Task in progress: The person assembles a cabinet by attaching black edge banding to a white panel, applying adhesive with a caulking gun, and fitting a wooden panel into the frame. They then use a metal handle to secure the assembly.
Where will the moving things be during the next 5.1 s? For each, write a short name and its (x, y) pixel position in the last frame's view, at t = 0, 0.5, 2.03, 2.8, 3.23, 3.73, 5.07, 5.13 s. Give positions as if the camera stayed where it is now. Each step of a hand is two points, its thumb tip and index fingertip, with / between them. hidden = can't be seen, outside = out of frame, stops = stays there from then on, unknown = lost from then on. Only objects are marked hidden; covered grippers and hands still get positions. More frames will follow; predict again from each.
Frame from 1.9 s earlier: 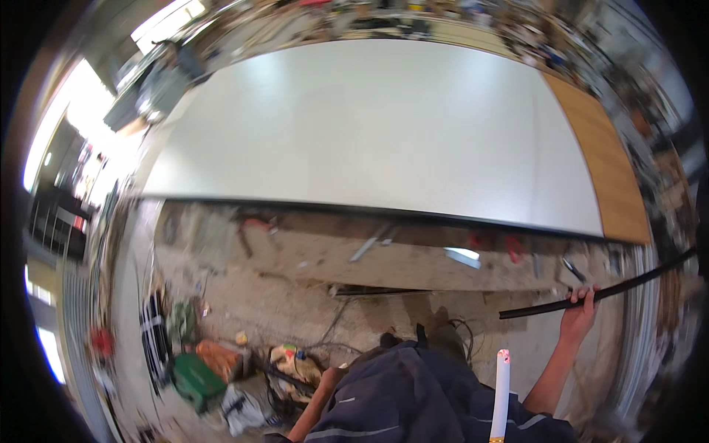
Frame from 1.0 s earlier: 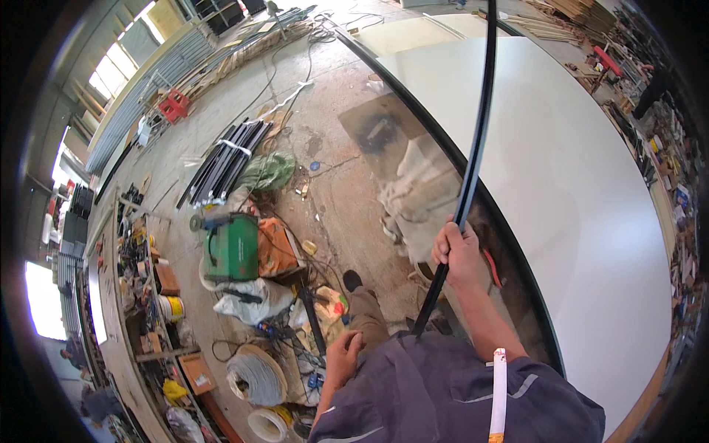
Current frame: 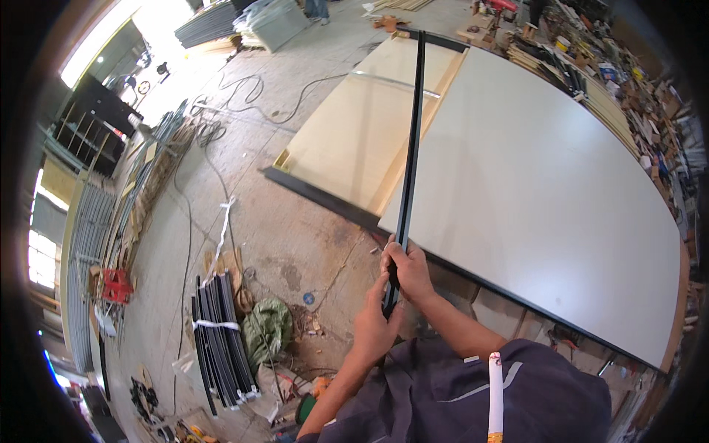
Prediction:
long black edge strip: (413, 155) (422, 126) (419, 148) (421, 121) (422, 120) (417, 131) (416, 143) (420, 143)
left hand: (400, 305)/(385, 275) (393, 195)/(389, 171) (404, 178)/(403, 162) (402, 172)/(402, 157) (398, 170)/(400, 156) (399, 172)/(402, 160) (406, 177)/(406, 161) (403, 176)/(404, 159)
right hand: (391, 245)/(387, 243) (425, 193)/(435, 188) (450, 233)/(461, 230) (442, 228)/(454, 224) (432, 226)/(443, 224) (433, 233)/(441, 231) (448, 239)/(453, 235) (448, 239)/(454, 234)

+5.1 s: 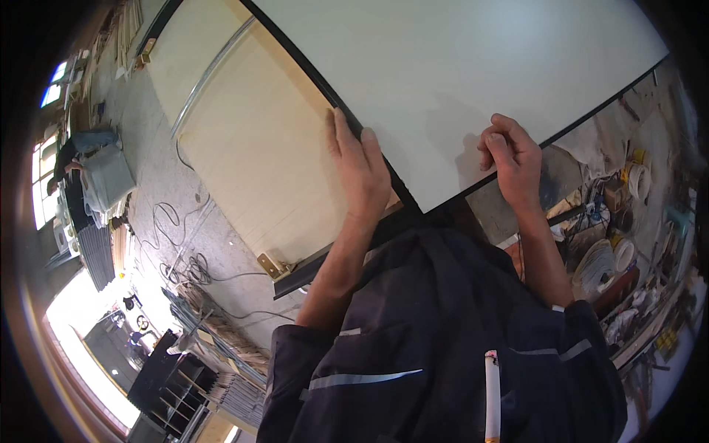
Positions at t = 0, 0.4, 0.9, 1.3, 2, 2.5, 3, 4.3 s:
long black edge strip: (312, 73) (310, 73) (299, 53) (269, 27) (269, 27) (269, 27) (269, 27) outside
left hand: (364, 134)/(334, 115) (399, 121)/(376, 95) (392, 112)/(343, 95) (398, 110)/(349, 95) (297, 303)/(302, 298) (305, 309)/(311, 308) (253, 290)/(260, 289) outside
right hand: (490, 135)/(485, 119) (483, 136)/(480, 121) (479, 133)/(476, 120) (485, 125)/(481, 108) (440, 136)/(446, 113) (255, 252)/(259, 242) (288, 228)/(293, 225) outside

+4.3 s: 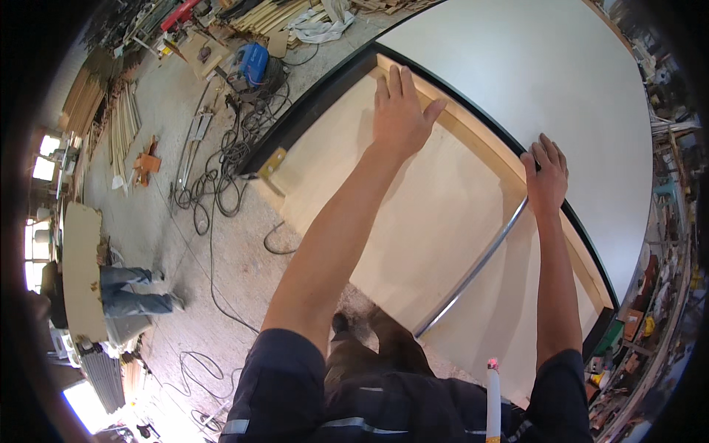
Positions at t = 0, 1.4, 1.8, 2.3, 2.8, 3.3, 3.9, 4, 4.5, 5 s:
long black edge strip: (512, 142) (545, 193) stops
left hand: (441, 106)/(400, 72) (356, 273)/(351, 253) (357, 331)/(353, 317) (474, 429)/(477, 423) (491, 430)/(488, 424) (577, 400)/(577, 391) (594, 338)/(588, 329) (602, 336)/(597, 328) (627, 302)/(622, 297) (630, 224)/(633, 211)
right hand: (529, 155)/(534, 146) (597, 270)/(601, 264) (613, 303)/(617, 297) (606, 311)/(608, 302) (505, 405)/(502, 412) (563, 374)/(561, 371) (578, 361)/(574, 361) (587, 351)/(582, 350) (600, 317)/(594, 316) (593, 302)/(588, 303)

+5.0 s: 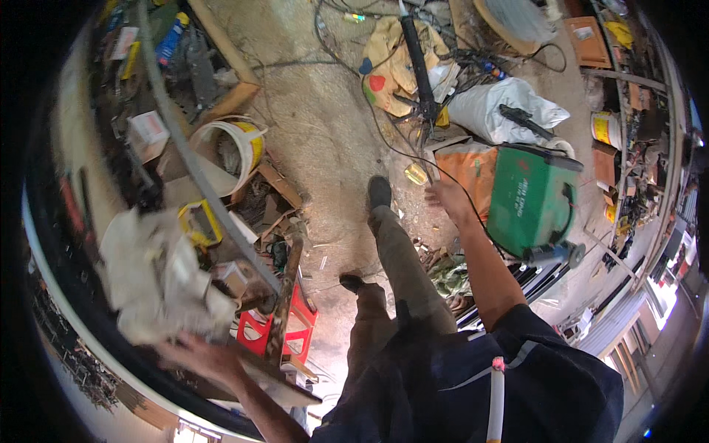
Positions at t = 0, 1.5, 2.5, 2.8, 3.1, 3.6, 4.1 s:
black caulking gun: (419, 66) (449, 32) outside outside outside outside (227, 418)
left hand: (186, 336)/(163, 333) (198, 336)/(174, 343) outside outside outside outside outside
right hand: (432, 184)/(428, 184) (454, 81)/(450, 74) outside outside unknown

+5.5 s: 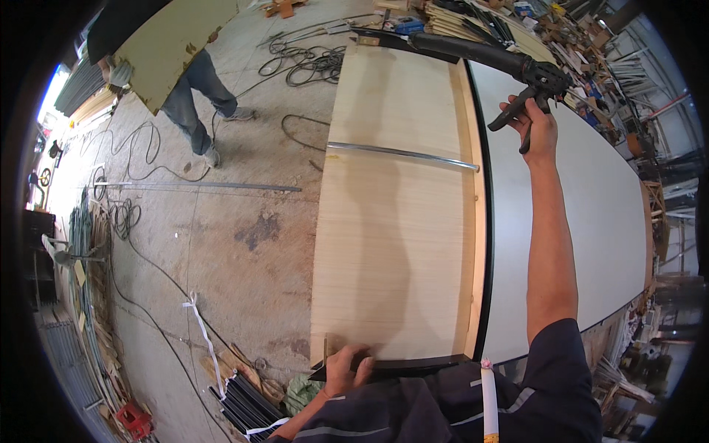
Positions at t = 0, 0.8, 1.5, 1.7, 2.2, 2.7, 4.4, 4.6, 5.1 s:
black caulking gun: (493, 58) (543, 219) (542, 420) outside outside outside hidden hidden hidden
left hand: (371, 358)/(365, 349) (368, 346)/(367, 338) (466, 415)/(463, 409) (478, 430)/(474, 425) (490, 436)/(486, 432) (492, 407)/(486, 402) (434, 393)/(423, 390) (420, 386)/(418, 381) (414, 394)/(411, 387)
right hand: (530, 99)/(519, 95) (557, 296)/(548, 269) outside outside outside outside (540, 385)/(537, 382) (569, 363)/(566, 359) (575, 317)/(572, 310)

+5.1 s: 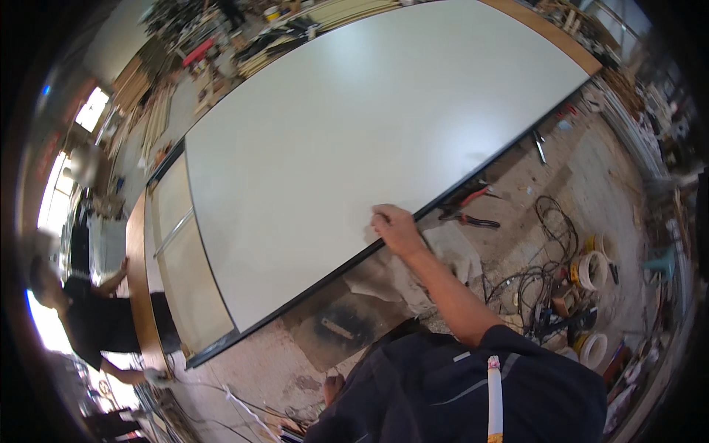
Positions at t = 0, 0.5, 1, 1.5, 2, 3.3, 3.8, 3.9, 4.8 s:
wood-grain panel with pale back: (138, 282) (138, 282) (138, 282) (138, 282) (138, 282) (138, 282) (138, 282) (138, 282) (211, 301)
left hand: (345, 383)/(340, 378) (343, 361)/(338, 362) (344, 354)/(340, 356) (342, 389)/(340, 389) (325, 386)/(328, 389) (272, 388)/(279, 391) (163, 366)/(169, 365) (166, 349)/(172, 348) (171, 332)/(179, 334)
right hand: (375, 217)/(373, 211) (371, 217)/(366, 211) (371, 214)/(365, 210) (387, 210)/(384, 200) (410, 195)/(409, 189) (410, 204)/(410, 201) (361, 234)/(370, 224) (358, 235)/(366, 226) (349, 241)/(358, 232)

